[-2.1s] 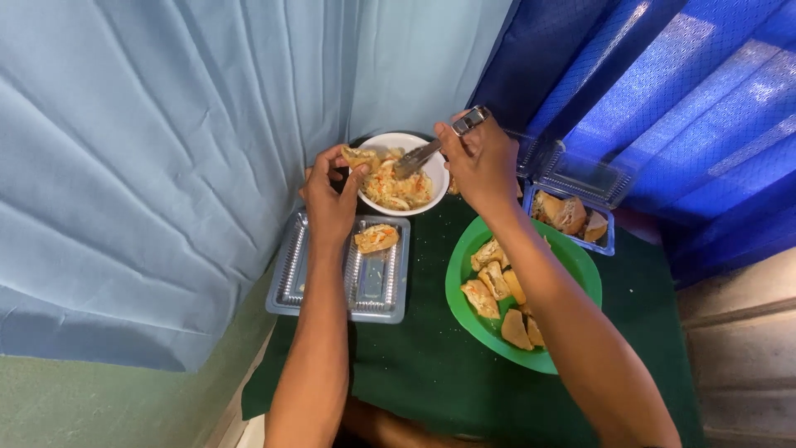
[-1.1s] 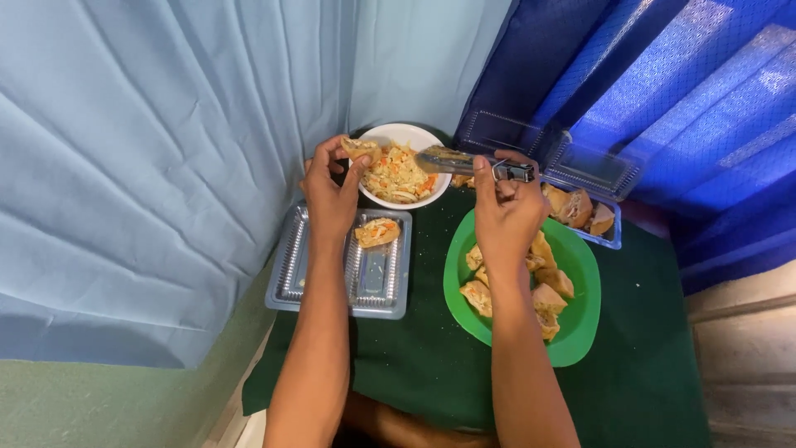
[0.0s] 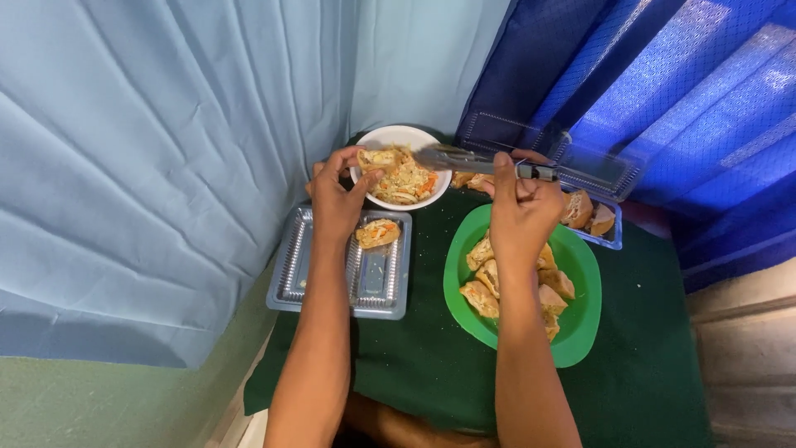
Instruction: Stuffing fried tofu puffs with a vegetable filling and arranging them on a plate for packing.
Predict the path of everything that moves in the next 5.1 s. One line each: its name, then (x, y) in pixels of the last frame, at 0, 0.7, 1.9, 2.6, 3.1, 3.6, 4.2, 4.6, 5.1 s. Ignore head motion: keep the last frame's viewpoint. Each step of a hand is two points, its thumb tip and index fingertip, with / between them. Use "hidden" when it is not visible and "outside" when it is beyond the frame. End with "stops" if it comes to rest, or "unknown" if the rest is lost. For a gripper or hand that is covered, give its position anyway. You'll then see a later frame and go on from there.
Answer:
metal tongs: (483, 163) (482, 165) (473, 168) (448, 151) (481, 140) (468, 140) (453, 131) (441, 132) (446, 132)
right hand: (506, 157)/(514, 157) (514, 159)/(515, 159) (508, 160)/(507, 160) (454, 150)/(467, 135) (490, 127)/(501, 120) (474, 133)/(483, 125) (472, 117)/(478, 112) (457, 125)/(463, 114) (457, 132)/(466, 116)

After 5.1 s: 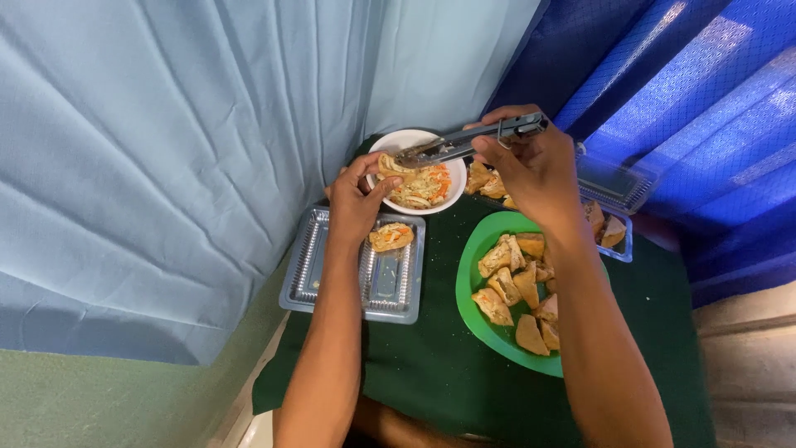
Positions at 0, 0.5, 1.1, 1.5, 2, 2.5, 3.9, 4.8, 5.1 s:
metal tongs: (468, 141) (461, 148) (511, 178) (526, 191) (534, 200) (525, 195) (476, 160) (483, 142) (503, 134)
fried tofu puff: (392, 167) (393, 171) (399, 169) (400, 168) (402, 168) (391, 163) (383, 162) (382, 159) (383, 153)
left hand: (402, 179)/(383, 155) (401, 180)/(382, 156) (404, 185)/(386, 157) (408, 182)/(386, 161) (412, 183)/(388, 163) (404, 171)/(379, 157) (387, 161)/(372, 157) stops
right hand: (480, 140)/(489, 125) (473, 149)/(482, 132) (531, 182)/(542, 171) (524, 201)/(552, 189) (524, 202)/(545, 193) (527, 195)/(546, 189) (480, 144)/(491, 144) (489, 127)/(505, 129) (508, 120)/(521, 121)

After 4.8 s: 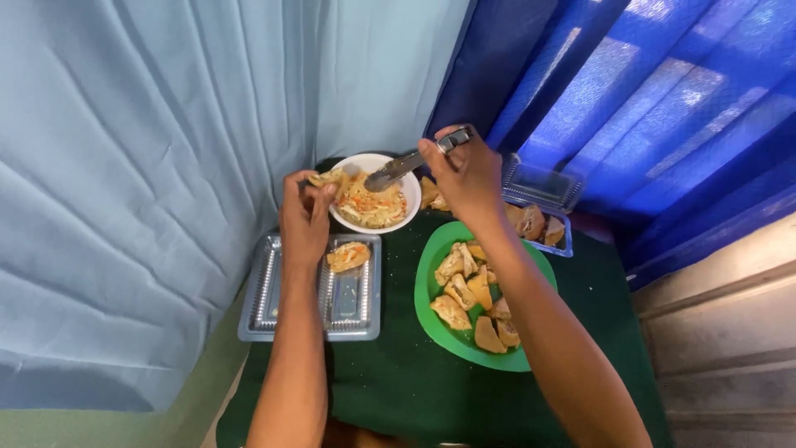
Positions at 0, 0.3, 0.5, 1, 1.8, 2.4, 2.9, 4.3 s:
metal tongs: (417, 158) (433, 150) (417, 159) (404, 176) (414, 164) (408, 164) (419, 143) (399, 156)
left hand: (331, 186)/(316, 178) (335, 185)/(317, 173) (334, 184)/(317, 172) (335, 185)/(318, 174) (336, 185)/(320, 175) (337, 186)/(320, 175) (344, 192)/(327, 179) (342, 195)/(333, 176)
right hand: (419, 145)/(437, 146) (435, 138)/(448, 137) (415, 148)/(432, 145) (395, 171)/(408, 163) (415, 154)/(429, 149) (404, 153)/(418, 151) (444, 126)/(446, 126) (405, 151)/(415, 138)

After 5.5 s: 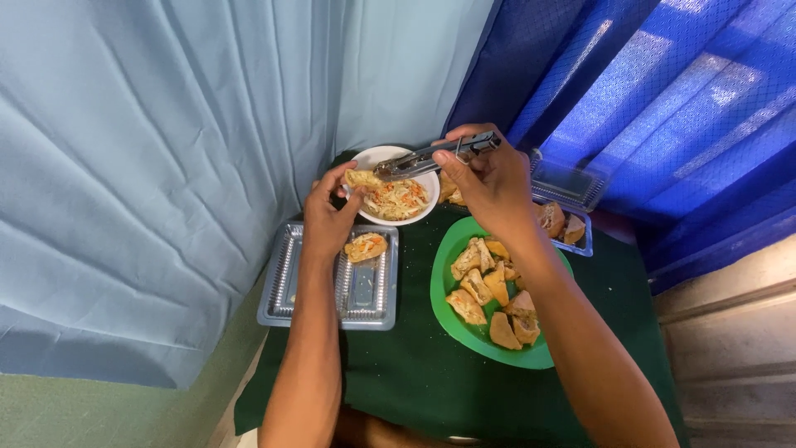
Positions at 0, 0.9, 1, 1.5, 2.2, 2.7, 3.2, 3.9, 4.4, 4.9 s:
metal tongs: (435, 156) (439, 150) (431, 155) (442, 150) (474, 164) (460, 186) (438, 185) (457, 175) (453, 182) (442, 192)
right hand: (444, 154)/(452, 140) (448, 146)/(456, 130) (441, 153)/(449, 136) (452, 150)/(460, 133) (493, 158)/(501, 150) (459, 184)/(469, 180) (440, 182)/(453, 174) (489, 177)/(490, 173) (484, 192)/(487, 187) (455, 196)/(466, 186)

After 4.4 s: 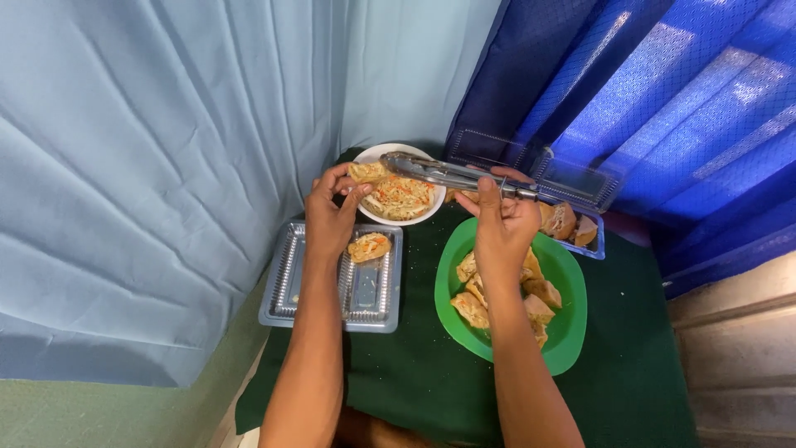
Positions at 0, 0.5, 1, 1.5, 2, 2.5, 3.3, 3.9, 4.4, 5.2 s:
metal tongs: (458, 177) (447, 187) (449, 193) (457, 190) (440, 195) (457, 188) (461, 179) (449, 186) (473, 181) (478, 181)
right hand: (490, 187)/(494, 182) (459, 192)/(471, 181) (453, 192)/(469, 185) (464, 186)/(474, 182) (439, 193)/(450, 186) (467, 186)/(476, 184) (497, 182)/(500, 177) (474, 190)/(483, 180) (490, 183)/(503, 177) (497, 181)/(504, 178)

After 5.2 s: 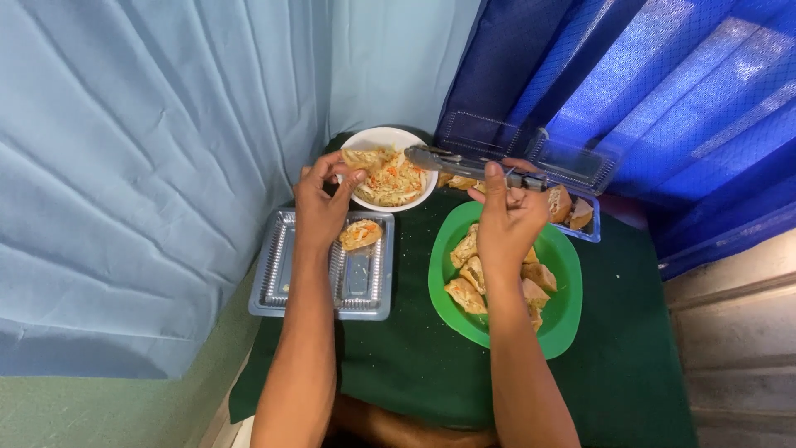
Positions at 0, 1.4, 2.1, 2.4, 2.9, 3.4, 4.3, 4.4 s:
metal tongs: (474, 168) (471, 176) (449, 173) (458, 172) (471, 177) (472, 177) (465, 175) (458, 175)
left hand: (364, 174)/(349, 157) (366, 173)/(351, 157) (374, 183)/(357, 164) (371, 181)/(356, 162) (369, 176)/(353, 160) (369, 176)/(353, 160) (376, 186)/(359, 165) (378, 186)/(361, 164)
right hand: (493, 167)/(501, 164) (480, 169)/(491, 168) (483, 175)/(488, 171) (490, 174)/(495, 170) (480, 167)/(496, 168) (483, 167)/(494, 169) (501, 180)/(502, 180) (494, 180)/(496, 180)

